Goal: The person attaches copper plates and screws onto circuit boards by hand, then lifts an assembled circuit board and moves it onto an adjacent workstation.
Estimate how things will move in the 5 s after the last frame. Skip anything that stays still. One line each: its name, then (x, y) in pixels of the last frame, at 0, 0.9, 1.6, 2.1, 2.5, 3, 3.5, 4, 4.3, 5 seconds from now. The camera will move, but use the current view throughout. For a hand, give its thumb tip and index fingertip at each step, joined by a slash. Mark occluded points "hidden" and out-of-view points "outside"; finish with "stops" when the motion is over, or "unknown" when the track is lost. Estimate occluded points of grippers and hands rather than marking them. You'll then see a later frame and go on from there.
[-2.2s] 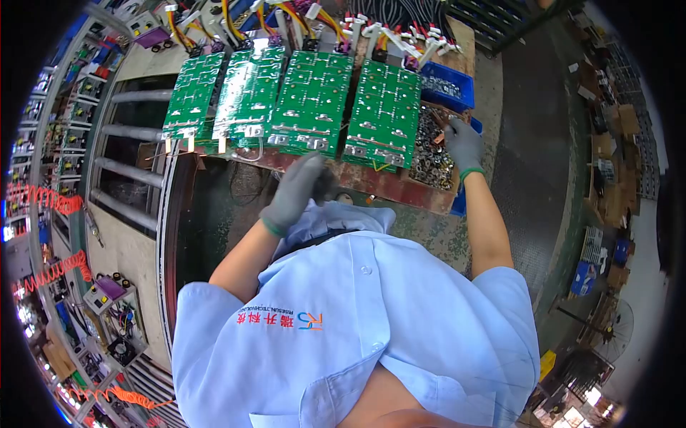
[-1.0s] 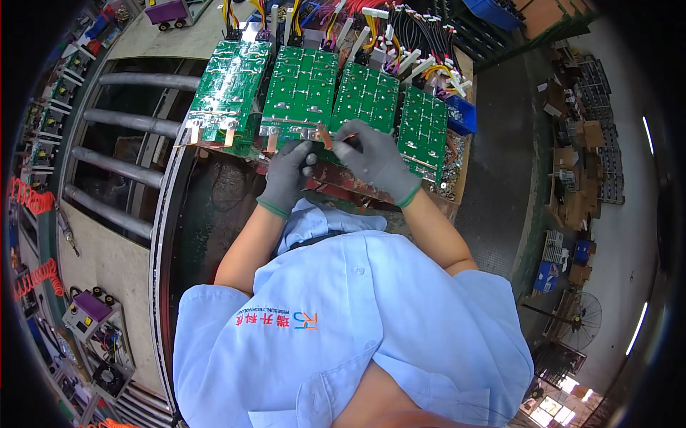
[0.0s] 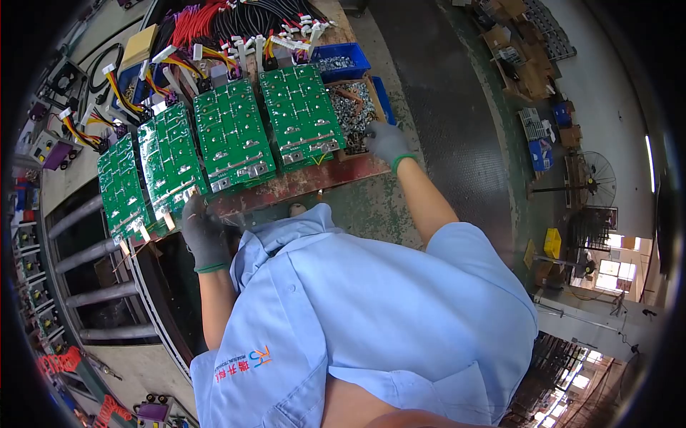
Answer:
left hand: (211, 207)/(207, 200) (203, 205)/(203, 204) (192, 201)/(194, 197) (197, 201)/(198, 196) (204, 206)/(198, 196) (191, 202)/(200, 195) (187, 206)/(194, 200) (192, 202)/(197, 199) (191, 206)/(196, 199) (199, 214)/(197, 203)
right hand: (366, 136)/(369, 130) (191, 194)/(191, 187) (331, 91)/(330, 84) (347, 105)/(345, 98) (334, 82)/(333, 76) (189, 191)/(188, 188) (190, 203)/(178, 208) (193, 196)/(181, 193) (195, 203)/(183, 196) (198, 198)/(199, 188)

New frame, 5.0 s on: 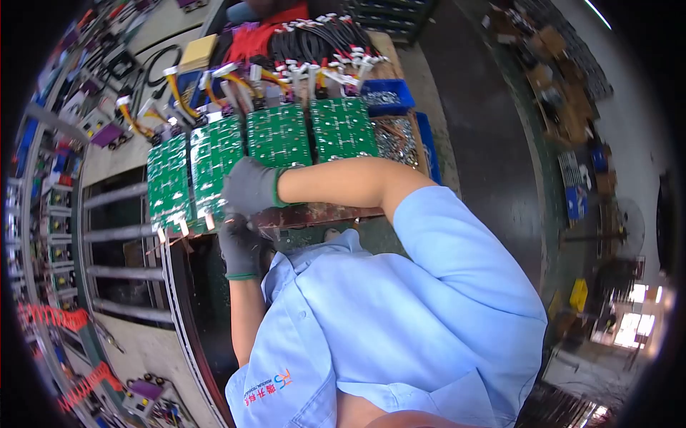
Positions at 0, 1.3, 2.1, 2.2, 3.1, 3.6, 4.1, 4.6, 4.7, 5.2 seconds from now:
copper plate: hidden (391, 130) (401, 139) (414, 135) (269, 205) (269, 198) stops
left hand: (239, 220)/(238, 210) (400, 173)/(396, 167) (275, 204)/(276, 202) (271, 202)/(273, 200) (271, 212)/(273, 202) (275, 212)/(271, 203) stops
right hand: (241, 206)/(243, 197) (396, 137)/(398, 133) (406, 118)/(411, 120) (414, 113)/(417, 114) (260, 211)/(278, 199) (395, 153)/(399, 149) (402, 175)/(403, 169) (279, 193)/(274, 186) (271, 198)/(266, 191) (291, 181)/(289, 173)

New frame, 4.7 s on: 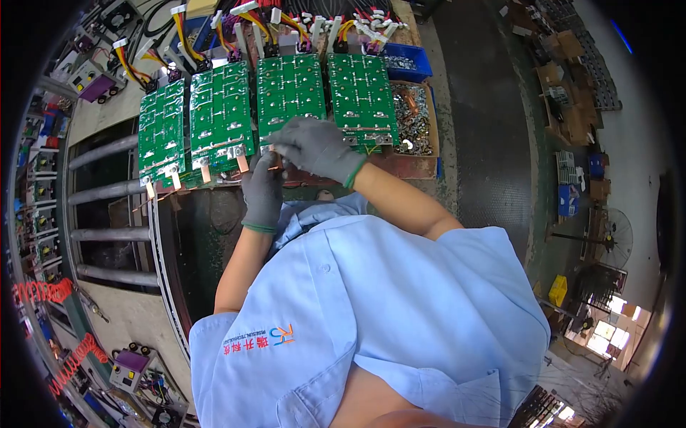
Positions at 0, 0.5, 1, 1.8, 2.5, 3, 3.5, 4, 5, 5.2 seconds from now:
right hand: (280, 150)/(274, 142) (306, 132)/(302, 124) (406, 113)/(406, 105) (406, 97)/(407, 92) (272, 145)/(273, 141) (275, 155)/(275, 142) (279, 157)/(281, 145) (277, 157)/(282, 149) (272, 155)/(271, 144) (272, 157)/(277, 147)

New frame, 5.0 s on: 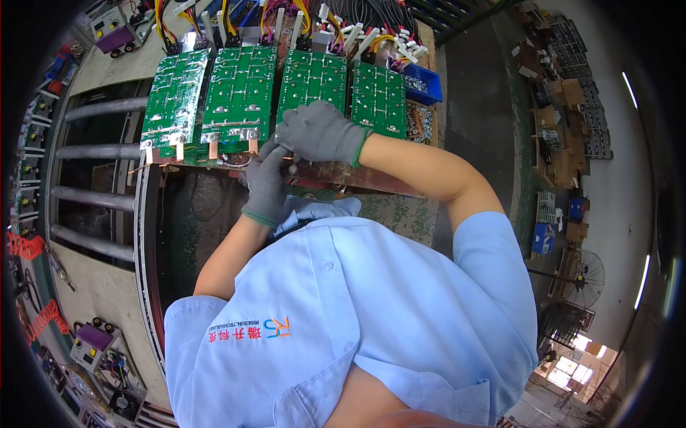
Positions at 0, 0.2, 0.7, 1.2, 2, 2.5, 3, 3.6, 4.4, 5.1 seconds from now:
copper plate with wire: (421, 122) (421, 122) (421, 122) (421, 122) (421, 122) (421, 122) (420, 119) (421, 122) (448, 126) (450, 116)
left hand: (293, 168)/(291, 143) (292, 169)/(289, 144) (285, 149)/(288, 136) (283, 148)/(288, 138) (285, 166)/(293, 150) (283, 161)/(287, 150) (421, 191)/(417, 183) (424, 159)/(423, 153) (426, 162)/(424, 158) (444, 193)/(441, 188)
right hand: (288, 145)/(288, 134) (287, 147)/(293, 138) (285, 144)/(290, 134) (281, 142)/(293, 130) (288, 142)/(298, 132) (305, 133)/(317, 132) (420, 127)/(424, 123) (427, 132)/(427, 130) (455, 136)/(451, 130) (457, 138)/(456, 130)

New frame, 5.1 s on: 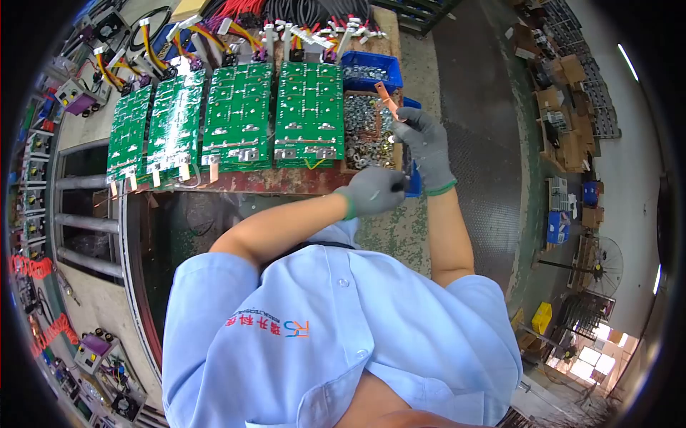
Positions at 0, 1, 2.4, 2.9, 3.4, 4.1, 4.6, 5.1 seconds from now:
copper plate with wire: (386, 98) (246, 154) (255, 162) (253, 161) (249, 166) stops
left hand: (397, 191)/(397, 185) (251, 161)/(261, 161) (259, 175)/(262, 164) (262, 173)/(261, 166) (261, 178)/(261, 164) (262, 170)/(262, 162) (248, 153)/(258, 152) (251, 158)/(259, 156)
right hand: (399, 123)/(399, 114) (268, 152)/(269, 151) (369, 122)/(373, 113) (394, 137)/(394, 131) (258, 151)/(260, 147) (356, 104)/(356, 97) (366, 113)/(364, 107) (345, 102)/(348, 95)

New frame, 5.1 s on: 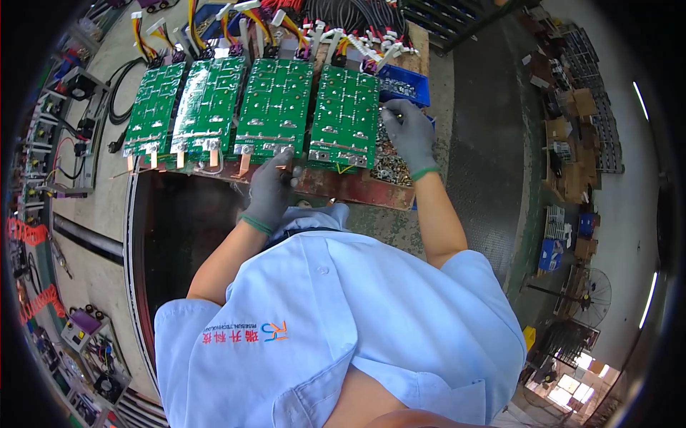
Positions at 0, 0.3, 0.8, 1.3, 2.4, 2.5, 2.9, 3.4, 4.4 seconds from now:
copper plate: hidden hidden hidden hidden hidden hidden hidden (397, 147) (448, 155)
left hand: (285, 154)/(292, 154) (290, 163)/(293, 160) (289, 174)/(293, 166) (293, 177)/(294, 167) (288, 179)/(292, 170) (289, 180)/(293, 171) (301, 192)/(302, 183) (402, 182)/(402, 172) (412, 178)/(407, 172)
right hand: (382, 115)/(385, 109) (299, 151)/(298, 142) (288, 156)/(290, 150) (284, 155)/(291, 145) (290, 158)/(299, 150) (289, 158)/(299, 152) (378, 108)/(384, 113) (407, 152)/(407, 146) (445, 162)/(441, 156)

